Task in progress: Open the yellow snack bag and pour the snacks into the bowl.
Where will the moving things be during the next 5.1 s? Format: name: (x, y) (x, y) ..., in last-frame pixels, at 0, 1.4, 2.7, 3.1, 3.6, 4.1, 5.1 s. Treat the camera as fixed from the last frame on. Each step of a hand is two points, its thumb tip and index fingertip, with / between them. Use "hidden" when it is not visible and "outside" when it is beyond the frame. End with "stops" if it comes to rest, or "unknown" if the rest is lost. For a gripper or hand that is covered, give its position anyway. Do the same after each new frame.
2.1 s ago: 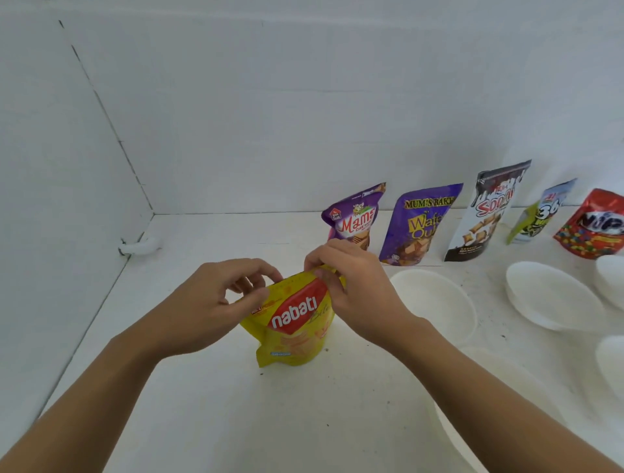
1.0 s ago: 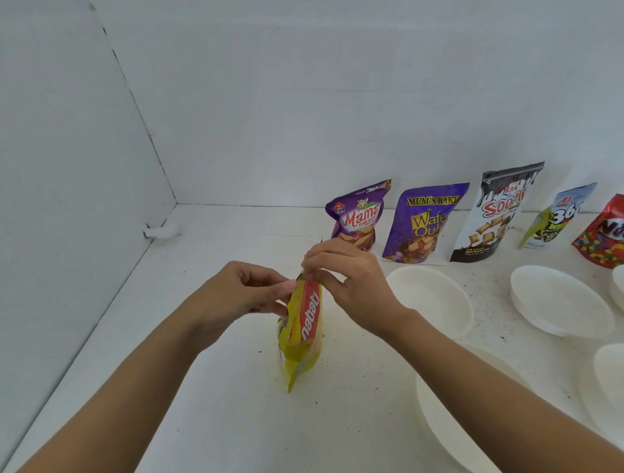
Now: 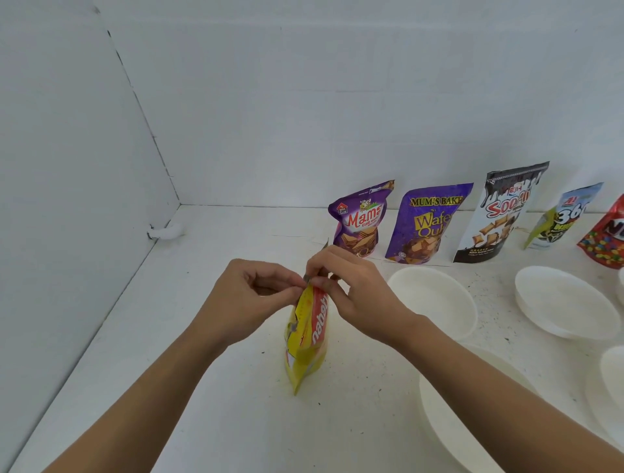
yellow Nabati snack bag: (307, 334) (330, 310) (329, 317) (324, 327) (336, 326) (356, 307) (441, 380)
left hand: (300, 290)/(308, 285) (293, 285)/(303, 281) (288, 318)/(287, 313) (311, 365)/(312, 357) (285, 346)/(296, 352) (276, 283)/(287, 286) (374, 313)/(395, 334)
right hand: (316, 275)/(310, 275) (345, 283)/(348, 279) (346, 298)/(343, 286) (323, 318)/(299, 314) (325, 285)/(308, 294) (358, 238)/(361, 239) (495, 328)/(497, 331)

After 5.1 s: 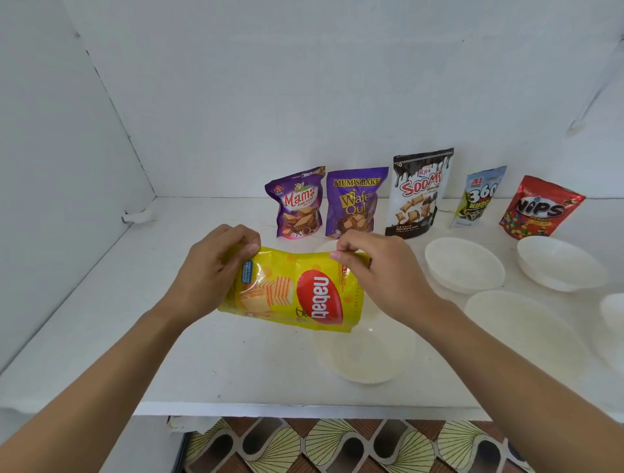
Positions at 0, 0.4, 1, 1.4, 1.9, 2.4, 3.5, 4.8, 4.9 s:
yellow Nabati snack bag: (294, 289) (301, 305) (310, 300) (312, 296) (311, 286) (310, 282) (313, 280) (330, 266) (329, 266)
left hand: (251, 243)/(259, 254) (262, 257)/(262, 257) (279, 248)/(279, 252) (288, 240)/(288, 244) (293, 227)/(296, 230) (295, 222)/(298, 225) (304, 213)/(307, 215) (333, 192)/(337, 193) (335, 191)/(339, 192)
right hand: (332, 250)/(340, 255) (352, 256)/(354, 265) (363, 271)/(359, 262) (367, 271)/(362, 265) (370, 265)/(363, 259) (373, 265)/(364, 262) (378, 267)/(372, 266) (401, 260)/(391, 257) (396, 260)/(389, 258)

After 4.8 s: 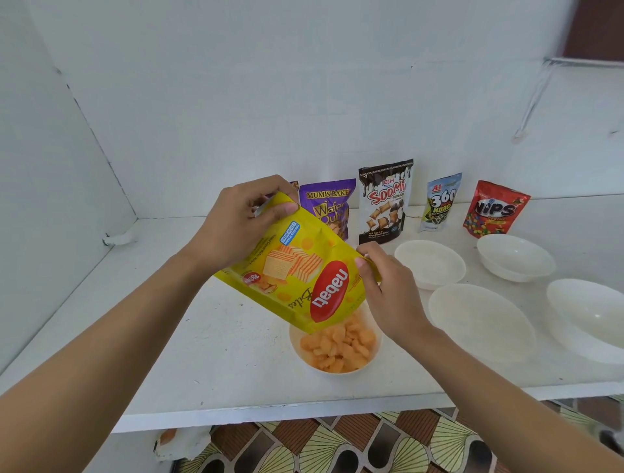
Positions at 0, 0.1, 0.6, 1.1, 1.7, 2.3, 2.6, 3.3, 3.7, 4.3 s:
yellow Nabati snack bag: (295, 265) (295, 265) (297, 261) (303, 265) (321, 257) (326, 240) (318, 257) (320, 250) (323, 250) (306, 266)
left hand: (293, 199)/(297, 200) (294, 198)/(298, 199) (301, 198)/(301, 192) (290, 229)/(290, 203) (330, 208)/(328, 184) (336, 190)/(331, 172) (333, 211)/(332, 195) (326, 203)/(321, 185) (325, 205)/(321, 187) (294, 238)/(292, 217)
right hand: (358, 256)/(352, 255) (355, 256)/(350, 256) (360, 257)/(353, 257) (362, 263)/(352, 265) (377, 262)/(371, 268) (385, 255)/(377, 259) (377, 265)/(372, 273) (380, 256)/(372, 260) (383, 256)/(374, 259) (370, 249)/(365, 252)

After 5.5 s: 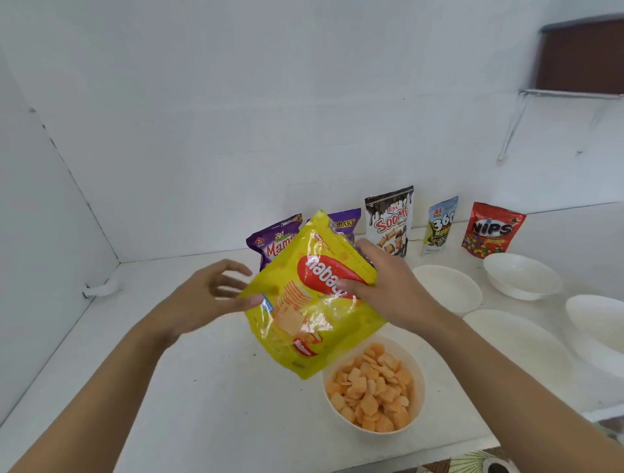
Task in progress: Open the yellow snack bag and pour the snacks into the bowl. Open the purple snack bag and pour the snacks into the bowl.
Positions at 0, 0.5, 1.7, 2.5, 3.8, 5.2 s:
yellow Nabati snack bag: (314, 297) (347, 292) outside outside outside hidden
left hand: (264, 304)/(254, 277) (363, 217)/(367, 198) outside outside outside (316, 254)/(307, 257)
right hand: (333, 278)/(340, 255) (369, 243)/(370, 247) outside outside outside (345, 251)/(347, 250)

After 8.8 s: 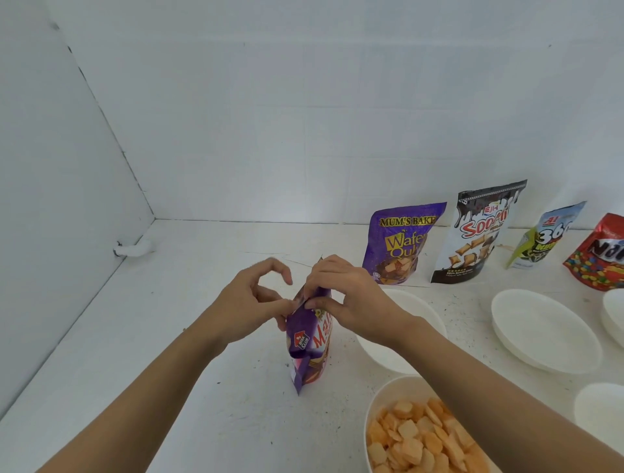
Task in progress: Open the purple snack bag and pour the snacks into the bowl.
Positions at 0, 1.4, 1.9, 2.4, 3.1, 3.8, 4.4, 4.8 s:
purple Mama wafer bag: (309, 339) (318, 327) (317, 317) (313, 323) (308, 329) (310, 332) stops
left hand: (294, 301)/(296, 289) (291, 288)/(296, 293) (282, 289)/(294, 281) (284, 289)/(282, 292) (279, 293)/(280, 294) (290, 290)/(298, 290) (272, 302)/(281, 299) (273, 315)/(285, 316)
right hand: (306, 298)/(306, 296) (340, 292)/(333, 291) (344, 296)/(341, 294) (343, 294)/(340, 292) (331, 276)/(338, 294) (293, 262)/(308, 268) (269, 282)/(274, 279) (270, 270)/(280, 277)

